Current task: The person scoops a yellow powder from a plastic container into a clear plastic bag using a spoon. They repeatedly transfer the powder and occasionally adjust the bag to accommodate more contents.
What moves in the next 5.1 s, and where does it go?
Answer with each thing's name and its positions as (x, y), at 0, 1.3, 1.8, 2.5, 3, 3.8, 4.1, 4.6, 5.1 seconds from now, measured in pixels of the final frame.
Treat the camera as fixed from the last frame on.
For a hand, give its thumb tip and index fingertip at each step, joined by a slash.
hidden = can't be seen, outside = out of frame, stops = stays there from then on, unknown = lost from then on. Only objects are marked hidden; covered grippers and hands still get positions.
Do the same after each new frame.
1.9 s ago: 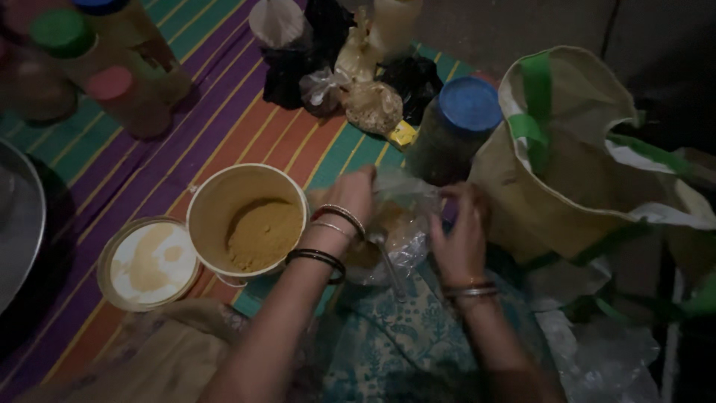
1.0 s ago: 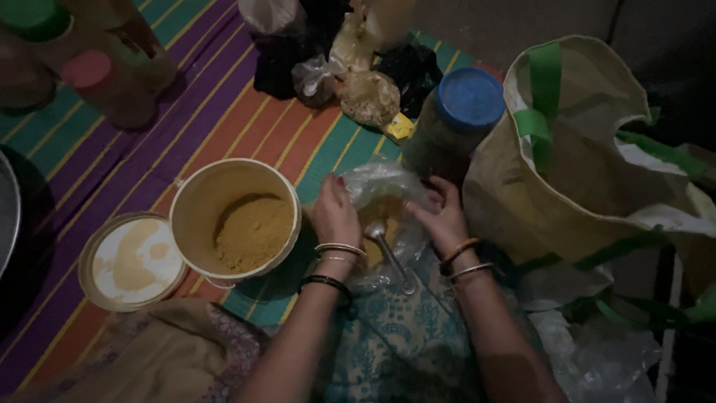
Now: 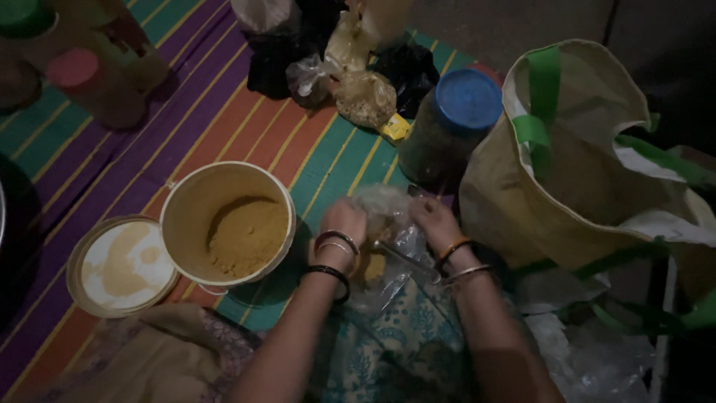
clear plastic bag of yellow powder: (384, 244) (381, 254) (384, 254) (381, 252) (377, 250) (366, 245) (365, 245) (359, 249) (342, 260)
left hand: (358, 203)/(353, 204) (405, 218)/(393, 187) (377, 211)/(387, 196) (370, 201)/(383, 195) (367, 196)/(359, 177) (327, 256)/(338, 224) (331, 246)/(338, 214) (363, 294)/(325, 221) (342, 319)/(304, 247)
right hand: (413, 212)/(411, 206) (413, 207)/(412, 206) (411, 206)/(409, 202) (404, 210)/(401, 204) (403, 210)/(407, 206) (404, 219)/(384, 206) (396, 224)/(376, 202) (388, 238)/(364, 208) (361, 240)/(336, 216)

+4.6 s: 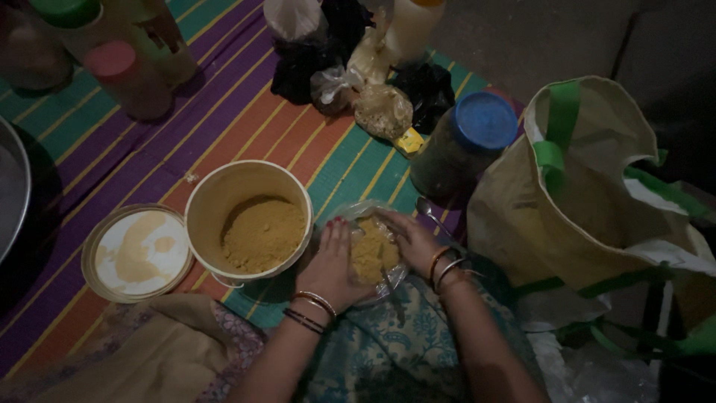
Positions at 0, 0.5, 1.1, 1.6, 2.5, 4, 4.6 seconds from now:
clear plastic bag of yellow powder: (371, 251) (355, 260) (357, 254) (360, 256) (353, 261) stops
long metal spoon: (390, 290) (390, 290) (390, 290) (390, 290) (374, 306) (408, 259) (413, 250)
round plastic tub of yellow powder: (249, 221) (249, 221) (249, 221) (249, 221) (249, 221) (260, 216) (264, 218)
left hand: (375, 294)/(342, 221) (352, 317)/(319, 245) (349, 316)/(321, 250) (346, 313)/(328, 254) (264, 367)/(264, 350) (228, 188)/(219, 155) (221, 202)/(217, 159)
right hand: (399, 242)/(378, 212) (373, 242)/(351, 217) (390, 233)/(369, 217) (388, 243)/(385, 214) (389, 315)/(378, 303) (431, 230)/(434, 227) (452, 231)/(451, 231)

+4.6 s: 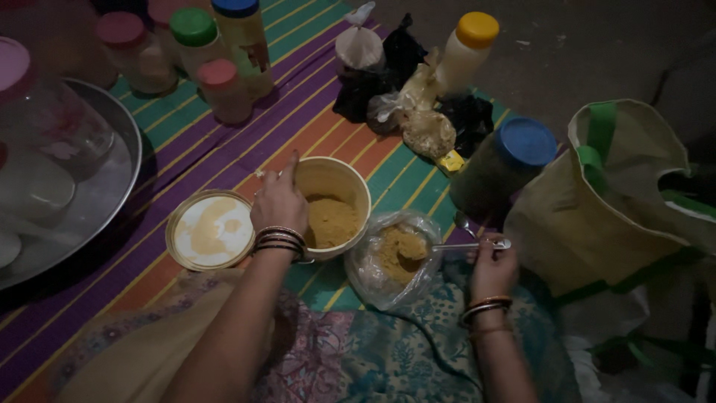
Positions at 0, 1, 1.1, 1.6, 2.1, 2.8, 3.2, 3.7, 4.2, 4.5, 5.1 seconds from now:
long metal spoon: (453, 246) (377, 206) (383, 206) (456, 227) (436, 239) (443, 249) (452, 248) (451, 225) (367, 206) (405, 200) (433, 240)
right hand: (487, 239)/(485, 240) (406, 212)/(403, 202) (417, 210)/(415, 200) (489, 228)/(487, 224) (454, 239)/(450, 231) (469, 240)/(467, 237) (487, 241)/(482, 241) (493, 218)/(490, 219) (385, 203)/(383, 191) (441, 195)/(440, 189) (455, 240)/(456, 229)

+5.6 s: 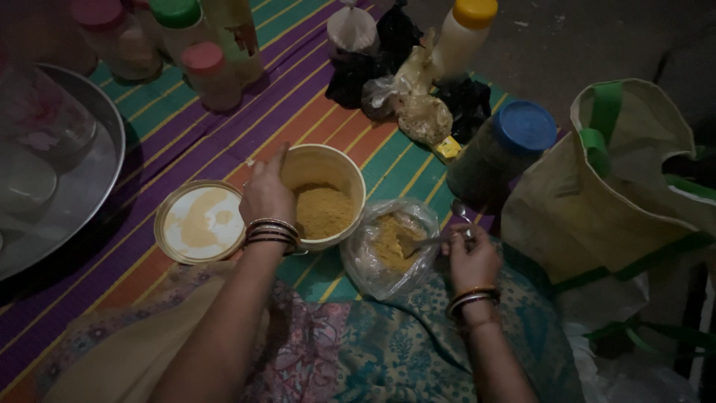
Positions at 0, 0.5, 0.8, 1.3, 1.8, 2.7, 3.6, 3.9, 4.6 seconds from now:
long metal spoon: (433, 240) (450, 236) (456, 236) (425, 182) (385, 179) (430, 230) (448, 235) (463, 232) (360, 184)
right hand: (457, 233)/(454, 230) (481, 227)/(479, 227) (493, 228)/(486, 229) (469, 168)/(467, 167) (419, 170)/(417, 162) (455, 225)/(455, 216) (479, 223)/(477, 223) (500, 224)/(495, 232) (389, 178)/(385, 167)

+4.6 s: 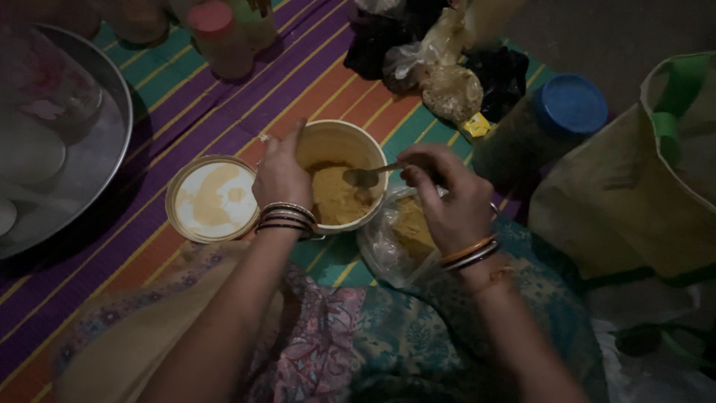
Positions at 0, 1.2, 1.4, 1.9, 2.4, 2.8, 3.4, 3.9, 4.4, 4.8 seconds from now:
long metal spoon: (383, 169) (453, 220) (455, 224) (457, 227) (474, 222) (492, 211) (386, 162) (481, 179) (439, 221) (442, 229)
right hand: (417, 163)/(413, 150) (480, 214)/(483, 204) (482, 215)/(485, 210) (482, 217)/(478, 216) (511, 213)/(503, 216) (537, 200)/(526, 205) (427, 153)/(420, 140) (528, 173)/(523, 172) (456, 228)/(455, 216) (462, 236)/(460, 225)

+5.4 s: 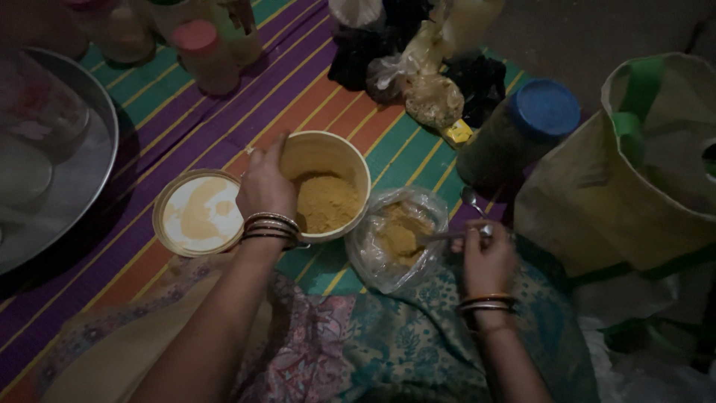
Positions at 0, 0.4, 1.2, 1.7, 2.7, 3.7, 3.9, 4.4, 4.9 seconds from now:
long metal spoon: (444, 235) (460, 232) (383, 172) (447, 217) (423, 229) (441, 233) (440, 234) (453, 228) (471, 225)
right hand: (472, 227)/(469, 225) (503, 227)/(499, 228) (426, 168)/(421, 162) (483, 212)/(488, 202) (444, 242)/(440, 227) (467, 221)/(468, 218) (464, 222)/(461, 221) (484, 214)/(479, 215) (513, 217)/(504, 217)

